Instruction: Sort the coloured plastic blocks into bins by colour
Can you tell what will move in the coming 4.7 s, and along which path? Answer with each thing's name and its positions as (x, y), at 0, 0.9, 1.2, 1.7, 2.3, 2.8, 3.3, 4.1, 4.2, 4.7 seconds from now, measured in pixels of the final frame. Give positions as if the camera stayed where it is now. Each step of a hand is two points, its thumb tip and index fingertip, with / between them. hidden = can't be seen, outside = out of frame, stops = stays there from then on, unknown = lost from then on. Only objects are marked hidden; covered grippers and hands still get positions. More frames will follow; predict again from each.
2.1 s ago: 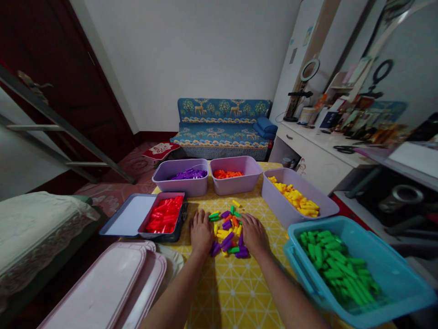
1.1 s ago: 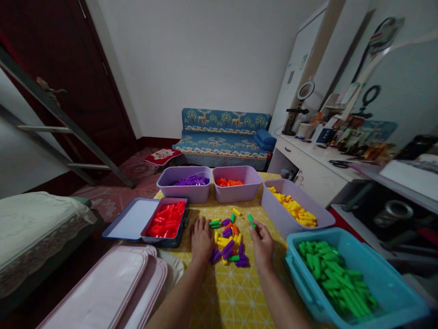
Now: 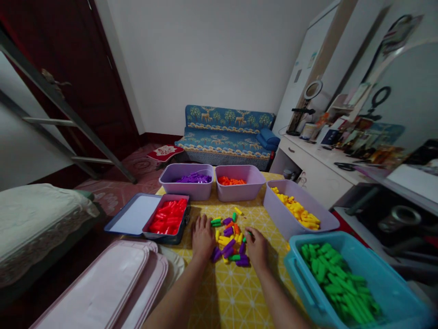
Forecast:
orange plastic block: hidden (236, 229) (236, 229) (231, 231) (226, 222) (227, 182) hidden hidden hidden hidden
left hand: (211, 229)/(211, 219) (208, 227)/(211, 219) (214, 230)/(214, 219) (228, 230)/(233, 224) (231, 223)/(233, 223) (228, 188)/(230, 182) (207, 241)/(212, 228) (210, 232)/(212, 219) stops
right hand: (248, 233)/(245, 229) (251, 242)/(250, 228) (253, 242)/(249, 231) (253, 242)/(250, 229) (253, 242)/(250, 230) (253, 240)/(250, 230) (253, 242)/(250, 231) (228, 232)/(222, 230) (228, 229)/(223, 229) (223, 234)/(220, 231)

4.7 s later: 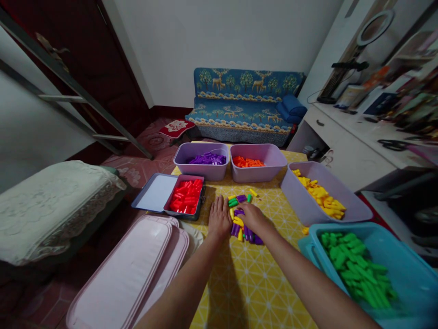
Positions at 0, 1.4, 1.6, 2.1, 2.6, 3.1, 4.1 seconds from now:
left hand: (227, 211)/(227, 198) (226, 212)/(227, 200) (226, 214)/(228, 200) (226, 214)/(228, 202) (228, 217)/(235, 206) (249, 217)/(251, 210) (240, 204)/(240, 202)
right hand: (239, 214)/(236, 211) (252, 230)/(258, 215) (249, 227)/(250, 209) (263, 216)/(265, 203) (263, 215)/(266, 203) (263, 215)/(266, 203) (246, 207)/(245, 204)

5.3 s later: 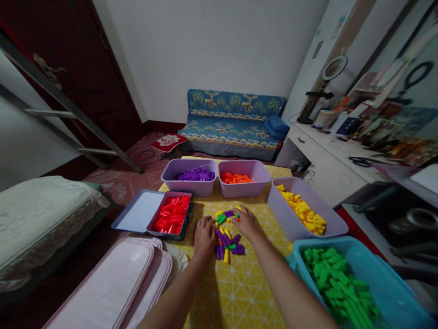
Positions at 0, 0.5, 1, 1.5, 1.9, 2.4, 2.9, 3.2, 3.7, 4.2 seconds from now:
yellow plastic block: hidden hidden (230, 224) (287, 198) hidden hidden hidden hidden hidden hidden
orange plastic block: hidden hidden hidden (233, 232) (233, 232) (233, 232) (233, 232) (233, 232) (235, 236) (240, 213)
left hand: (213, 225)/(217, 221) (213, 225)/(217, 222) (214, 225)/(217, 222) (214, 226)/(217, 222) (214, 226)/(217, 222) (213, 226)/(217, 222) (213, 226)/(217, 222) (213, 225)/(216, 220) (233, 231)/(237, 232) (236, 213)/(238, 212)
right hand: (233, 219)/(232, 209) (233, 228)/(229, 224) (231, 229)/(229, 225) (292, 194)/(285, 198) (271, 201)/(269, 202) (259, 233)/(253, 222) (249, 232)/(247, 219) stops

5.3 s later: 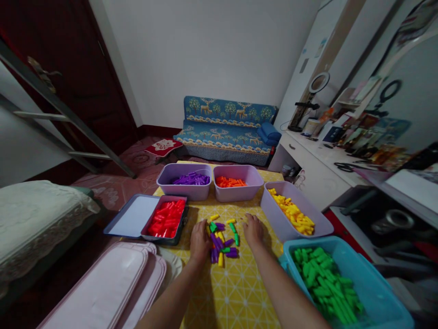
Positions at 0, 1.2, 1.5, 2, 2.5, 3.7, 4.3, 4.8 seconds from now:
yellow plastic block: (209, 229) hidden hidden hidden hidden hidden (209, 222) (276, 194)
left hand: (205, 235)/(208, 221) (206, 237)/(208, 222) (206, 237)/(209, 222) (207, 237)/(209, 222) (206, 236)/(209, 222) (208, 239)/(212, 225) (211, 218)/(210, 218) (280, 199)/(276, 191)
right hand: (246, 224)/(245, 216) (249, 187)/(247, 181) (246, 192)/(244, 187) (242, 190)/(241, 189) (242, 191)/(240, 190) (244, 234)/(245, 223) stops

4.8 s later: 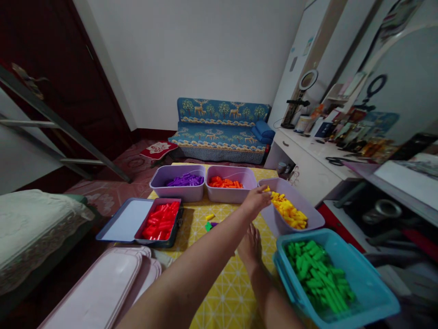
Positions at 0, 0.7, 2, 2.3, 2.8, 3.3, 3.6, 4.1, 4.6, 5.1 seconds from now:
yellow plastic block: hidden (216, 236) (241, 210) (271, 194) hidden hidden hidden hidden hidden hidden
left hand: (271, 195)/(268, 187) (207, 235)/(207, 225) (211, 231)/(210, 221) (211, 231)/(210, 221) (210, 231)/(210, 221) (210, 234)/(211, 219) (211, 235)/(217, 227) (215, 235)/(213, 234) (207, 236)/(210, 226) (204, 234)/(208, 227)
right hand: (242, 233)/(241, 223) (240, 232)/(240, 222) (240, 211)/(239, 206) (264, 197)/(275, 194) (244, 229)/(244, 218) (243, 231)/(245, 221) stops

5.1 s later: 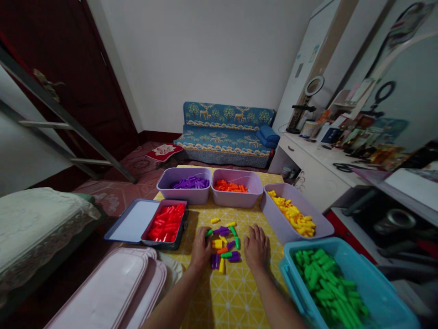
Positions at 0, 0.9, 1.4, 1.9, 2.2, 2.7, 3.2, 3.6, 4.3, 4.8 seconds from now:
bunch of yellow blocks: (219, 243) (219, 243) (219, 243) (219, 240) (214, 232) (281, 196) hidden hidden hidden hidden
yellow plastic block: (215, 220) (215, 220) (215, 220) (215, 220) (215, 220) (215, 220) hidden hidden (213, 234) hidden
left hand: (209, 237)/(213, 230) (280, 248)/(282, 228) (214, 246)/(220, 239) (217, 245)/(219, 240) (218, 234)/(218, 231) (279, 207)/(282, 197) (227, 234)/(228, 224) (210, 237)/(214, 228) (209, 238)/(215, 231) (217, 244)/(217, 241)

